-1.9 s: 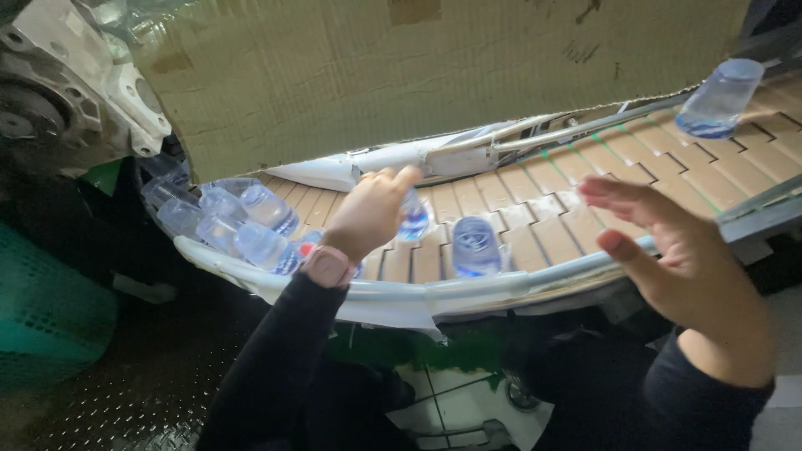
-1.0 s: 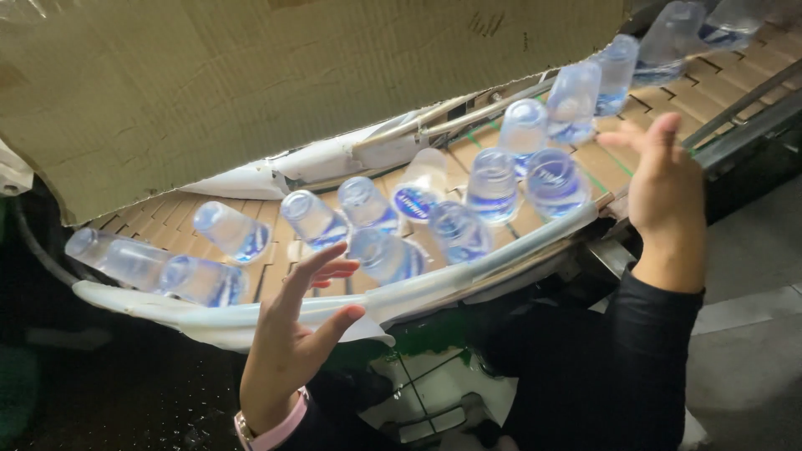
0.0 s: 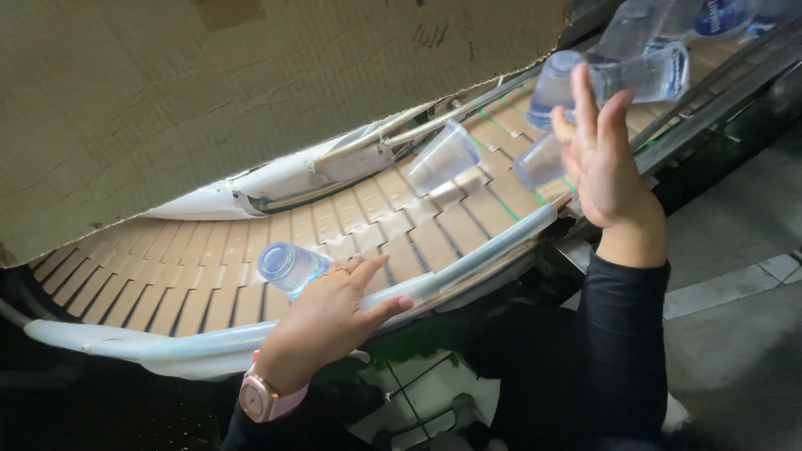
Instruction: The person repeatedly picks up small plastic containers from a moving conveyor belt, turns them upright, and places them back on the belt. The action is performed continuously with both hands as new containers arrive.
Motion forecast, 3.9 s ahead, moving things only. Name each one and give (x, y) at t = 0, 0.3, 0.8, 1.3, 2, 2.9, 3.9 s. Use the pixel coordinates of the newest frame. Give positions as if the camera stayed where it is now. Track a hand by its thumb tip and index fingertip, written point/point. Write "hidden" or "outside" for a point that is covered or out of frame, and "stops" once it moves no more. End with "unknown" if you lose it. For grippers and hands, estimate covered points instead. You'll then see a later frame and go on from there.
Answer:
clear plastic water cup: (293, 268) (333, 241) (422, 152) (422, 152) hidden hidden hidden
left hand: (409, 300)/(384, 261) (392, 285)/(374, 257) (329, 312)/(319, 268) (199, 316)/(136, 320) (320, 294)/(291, 279) (372, 306)/(362, 241) (405, 284)/(395, 202)
right hand: (638, 102)/(582, 60) (526, 114)/(479, 129) (501, 146)/(503, 122) (498, 145)/(501, 122) (433, 205)/(428, 194) (637, 119)/(663, 85) (532, 110)/(499, 102)

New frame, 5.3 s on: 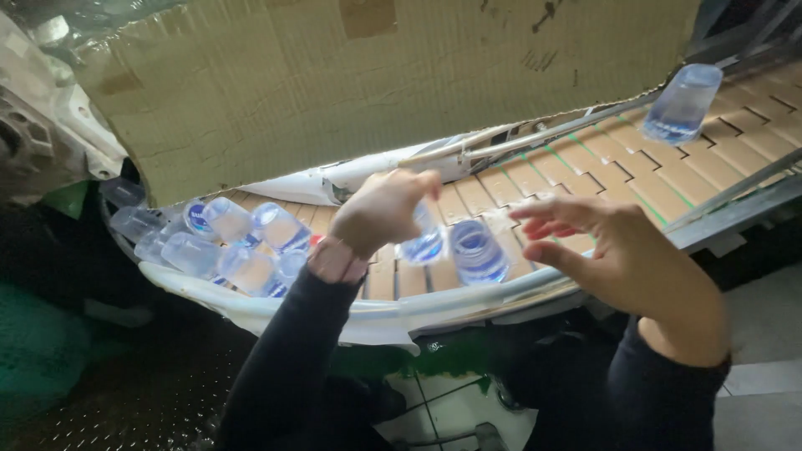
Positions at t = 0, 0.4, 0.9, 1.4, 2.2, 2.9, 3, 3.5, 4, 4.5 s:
clear plastic water cup: (421, 233) (580, 135) (580, 135) hidden hidden hidden hidden hidden hidden hidden
clear plastic water cup: hidden hidden hidden hidden (477, 186) (563, 199) (578, 197) (623, 124) (623, 124) hidden
left hand: (406, 224)/(434, 202) (516, 222)/(534, 157) (501, 271)/(529, 212) (465, 277)/(473, 223) (481, 238)/(446, 151) (523, 179)/(576, 146) (517, 192)/(520, 188) (397, 278)/(389, 207) (547, 210)/(562, 142) (403, 301)/(387, 252)
right hand: (527, 257)/(512, 219) (629, 178)/(616, 172) (690, 185)/(667, 173) (764, 131)/(736, 125) (605, 189)/(610, 178) (559, 220)/(578, 189) (583, 218)/(578, 171) (572, 221)/(573, 151) (614, 174)/(614, 182) (742, 149)/(752, 125)

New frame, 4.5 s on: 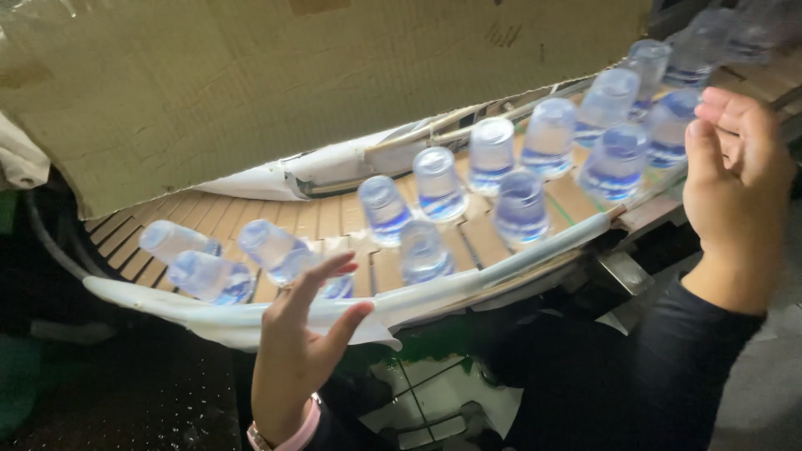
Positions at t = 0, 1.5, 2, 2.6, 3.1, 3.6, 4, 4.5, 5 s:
clear plastic water cup: hidden hidden hidden (358, 223) (537, 132) (537, 132) hidden hidden hidden
clear plastic water cup: hidden hidden hidden hidden hidden hidden (533, 197) (583, 130) (684, 68)
clear plastic water cup: hidden hidden hidden hidden hidden hidden hidden (422, 215) (460, 158)
clear plastic water cup: hidden hidden hidden hidden hidden hidden hidden (400, 262) (469, 215)
left hand: (371, 310)/(351, 257) (354, 277)/(352, 270) (340, 302)/(339, 281) (358, 213)/(371, 190) (456, 239)/(465, 168) (370, 270)/(360, 203) (418, 285)/(422, 207) (442, 210)/(428, 191) (456, 237)/(470, 191)
right hand: (702, 124)/(710, 99) (491, 215)/(504, 176) (483, 212)/(499, 180) (465, 300)/(442, 267) (549, 207)/(547, 227) (598, 221)/(583, 207) (546, 168)/(557, 145) (584, 165)/(586, 143) (561, 165)/(558, 120)

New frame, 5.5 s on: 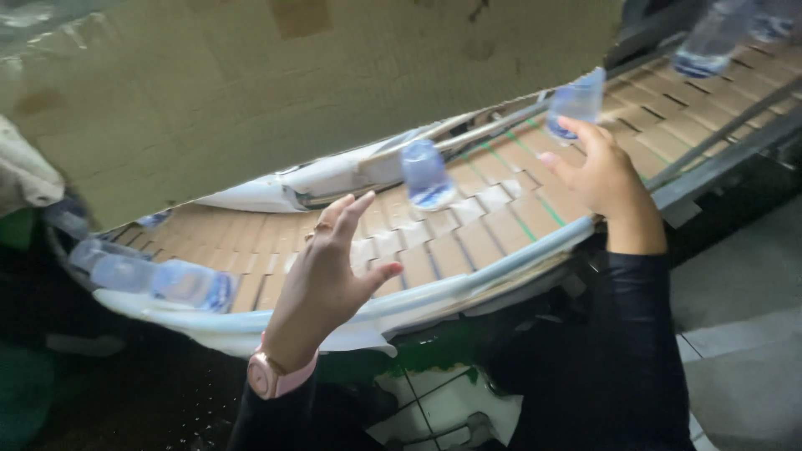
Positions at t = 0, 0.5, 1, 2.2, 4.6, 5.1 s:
left hand: (401, 271)/(373, 193) (250, 305)/(222, 247) (472, 162)/(462, 117) (357, 286)/(362, 242) unknown
right hand: (549, 155)/(560, 120) (435, 252)/(419, 184) (517, 193)/(505, 134) (653, 114)/(652, 117) (798, 27)/outside outside/(788, 95)

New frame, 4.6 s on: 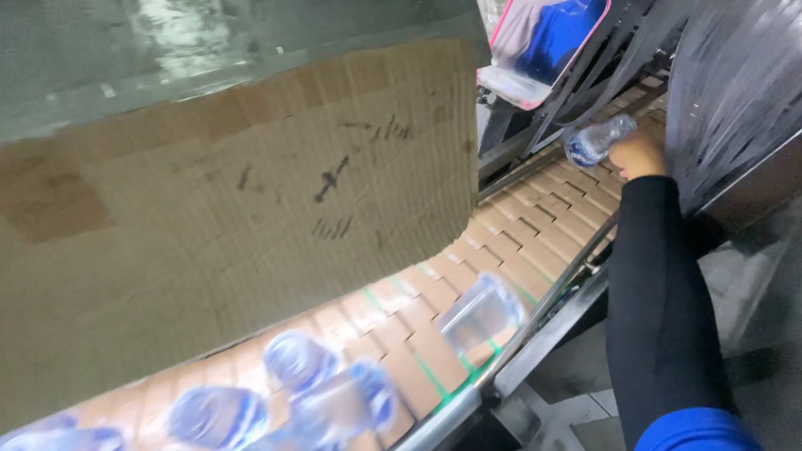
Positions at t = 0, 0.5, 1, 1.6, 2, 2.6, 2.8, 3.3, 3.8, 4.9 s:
right hand: (617, 149)/(632, 139) (654, 279)/(624, 234) (628, 266)/(605, 214) (471, 319)/(475, 279) (544, 248)/(550, 221) (420, 352)/(440, 284) (404, 389)/(431, 285) (460, 272)/(488, 217) (616, 274)/(613, 219) (546, 304)/(500, 241)

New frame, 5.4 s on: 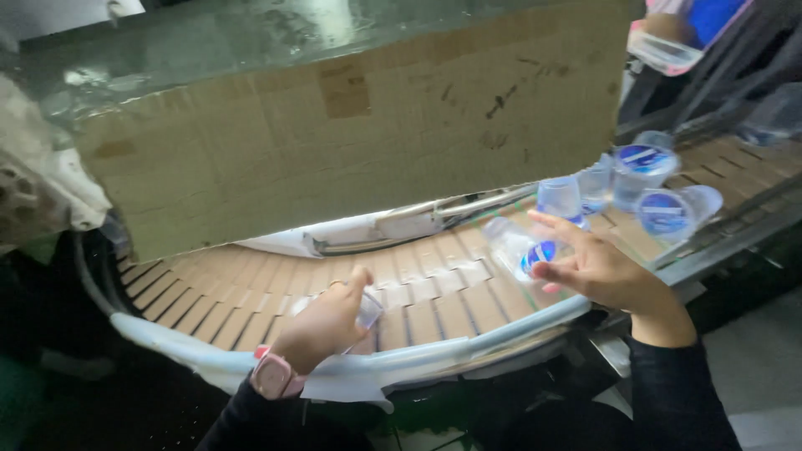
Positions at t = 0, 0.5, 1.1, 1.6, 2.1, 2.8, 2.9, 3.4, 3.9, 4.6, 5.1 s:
clear plastic water cup: (524, 249) (522, 250) (609, 223) (609, 223) hidden hidden hidden hidden hidden hidden hidden
clear plastic water cup: (357, 318) (372, 265) (372, 265) (372, 265) hidden hidden hidden hidden hidden hidden hidden
clear plastic water cup: hidden hidden (279, 328) (512, 233) hidden hidden hidden hidden hidden hidden hidden
clear plastic water cup: hidden hidden hidden hidden hidden (322, 284) (328, 277) (305, 281) (298, 284) hidden hidden
clear plastic water cup: hidden hidden hidden hidden hidden (378, 326) (378, 326) (378, 326) (441, 237) hidden hidden
left hand: (363, 329)/(370, 289) (391, 316)/(410, 288) (283, 332)/(291, 309) (406, 335)/(411, 263) (351, 402)/(340, 335) (369, 341)/(360, 306) (366, 342)/(355, 326) (334, 337)/(328, 297) (329, 331)/(324, 285) (257, 339)/(243, 301) (475, 258)/(479, 201)
right hand: (534, 271)/(528, 216) (515, 293)/(555, 275) (478, 313)/(478, 245) (500, 284)/(468, 230) (590, 243)/(576, 210) (739, 182)/(724, 159) (679, 187)/(647, 183) (526, 285)/(527, 231) (453, 241)/(425, 233) (520, 222)/(544, 219) (566, 211)/(528, 187)

